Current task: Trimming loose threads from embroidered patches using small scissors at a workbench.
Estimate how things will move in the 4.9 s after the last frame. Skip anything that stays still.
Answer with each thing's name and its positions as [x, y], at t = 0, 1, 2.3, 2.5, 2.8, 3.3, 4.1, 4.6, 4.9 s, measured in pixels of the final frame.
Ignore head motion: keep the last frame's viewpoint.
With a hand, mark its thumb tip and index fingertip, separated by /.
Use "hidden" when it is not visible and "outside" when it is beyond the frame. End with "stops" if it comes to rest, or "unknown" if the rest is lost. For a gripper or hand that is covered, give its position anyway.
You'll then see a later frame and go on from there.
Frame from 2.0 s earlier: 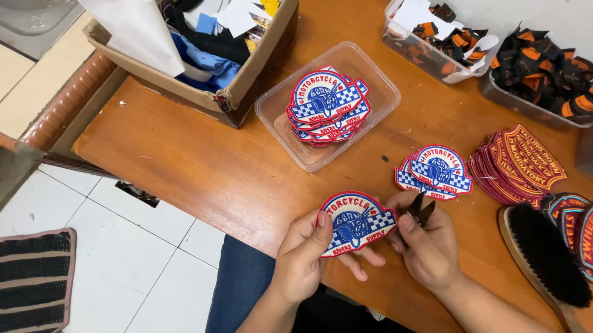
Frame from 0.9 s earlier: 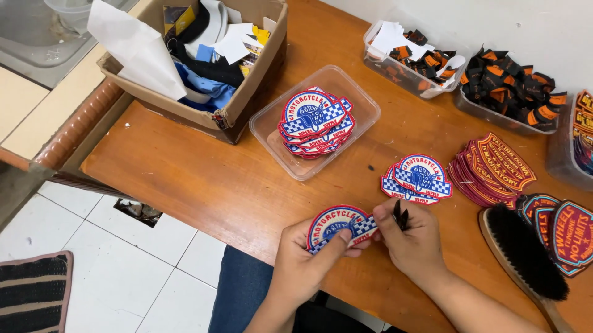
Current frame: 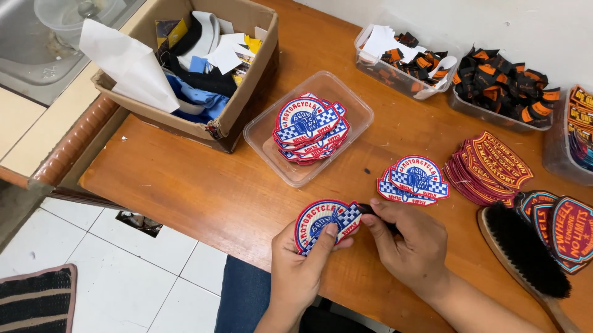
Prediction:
red, white and blue motorcycle patch: [327, 228] [337, 232] [341, 229] stops
small black thread snips: [378, 216] [365, 225] stops
left hand: [335, 225]/[342, 215] [347, 233]/[352, 215] [327, 223]/[329, 220] [331, 224]/[340, 203] [332, 224]/[343, 204] stops
right hand: [368, 218]/[377, 209] [357, 231]/[368, 215] [355, 223]/[357, 207] stops

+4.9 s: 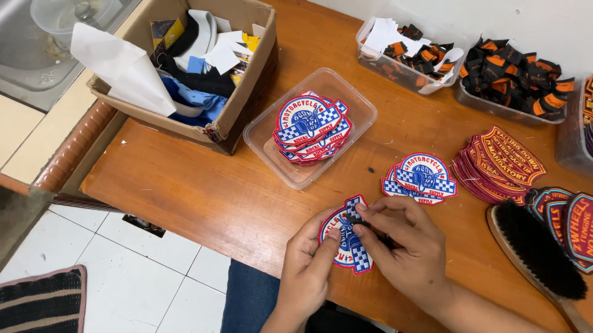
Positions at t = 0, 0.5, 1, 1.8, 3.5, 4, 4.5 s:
red, white and blue motorcycle patch: [348, 234] [355, 261] [361, 279] [361, 282] [401, 210] [391, 208] [409, 182]
small black thread snips: [372, 230] [387, 223] [391, 246] [383, 254] [441, 208] [430, 206] [450, 194]
left hand: [338, 230]/[348, 209] [356, 242]/[355, 228] [367, 262]/[359, 229] [366, 264]/[362, 230] unknown
right hand: [359, 224]/[362, 207] [382, 231]/[383, 212] [393, 239]/[401, 232] [380, 240]/[395, 240] [417, 196]/[438, 208] [403, 194]/[428, 206] [428, 183]/[442, 197]

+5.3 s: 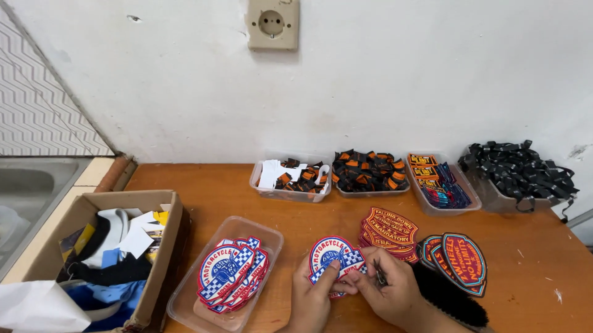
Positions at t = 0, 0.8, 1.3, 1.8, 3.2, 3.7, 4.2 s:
red, white and blue motorcycle patch: [336, 260] [349, 285] [340, 277] [348, 276] stops
small black thread snips: [379, 276] [388, 270] [359, 274] stops
left hand: [337, 261]/[339, 255] [344, 282]/[344, 257] [334, 264]/[342, 259] [332, 275]/[344, 262] [335, 277]/[346, 276] [334, 278]/[345, 277] [332, 277]/[337, 282]
right hand: [352, 273]/[374, 278] [372, 262]/[369, 258] [351, 281]/[357, 246] [351, 275]/[350, 257] [352, 279]/[353, 258] [351, 279]/[349, 263] [350, 278]/[348, 266]

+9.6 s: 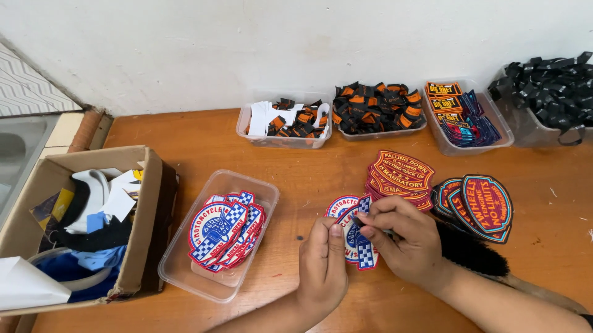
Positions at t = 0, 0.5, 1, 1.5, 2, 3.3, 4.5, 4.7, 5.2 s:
left hand: [335, 229]/[343, 241] [335, 230]/[348, 230] [345, 220]/[346, 225] [351, 229]/[354, 223] [347, 231]/[353, 215] [347, 235]/[357, 239] [349, 231]/[356, 224] [349, 231]/[358, 226] [351, 231]/[361, 232]
right hand: [364, 229]/[363, 222] [358, 234]/[358, 220] [364, 231]/[361, 213] [365, 228]/[367, 210] [361, 226]/[367, 220] [360, 232]/[357, 218] [360, 228]/[364, 219] stops

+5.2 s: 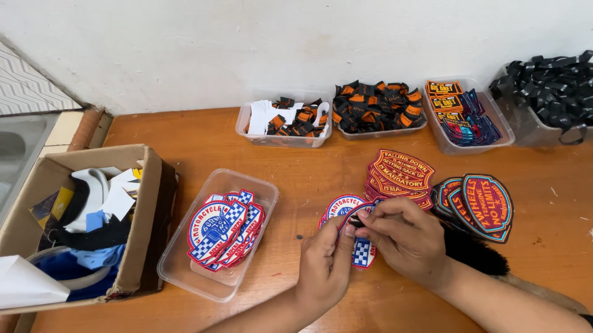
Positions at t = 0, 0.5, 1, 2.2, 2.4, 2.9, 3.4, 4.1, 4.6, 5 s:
small black thread snips: [363, 225] [362, 229] [361, 230] [360, 232] [360, 232] [361, 231] [361, 230] [358, 229] [377, 224] [375, 221]
left hand: [350, 230]/[361, 231] [353, 232]/[361, 242] [352, 232]/[357, 246] [351, 235]/[368, 229] [352, 236]/[366, 236] [350, 236]/[368, 232] [349, 236]/[363, 231] [347, 232]/[360, 239] [341, 228]/[364, 228] [330, 223]/[361, 232]
right hand: [360, 228]/[364, 220] [367, 230]/[361, 220] [364, 233]/[360, 224] [364, 235]/[361, 225] [365, 235]/[361, 226] [367, 233]/[361, 222] [367, 231]/[358, 220] [360, 231]/[357, 224] [372, 227]/[363, 217] [369, 226]/[361, 207]

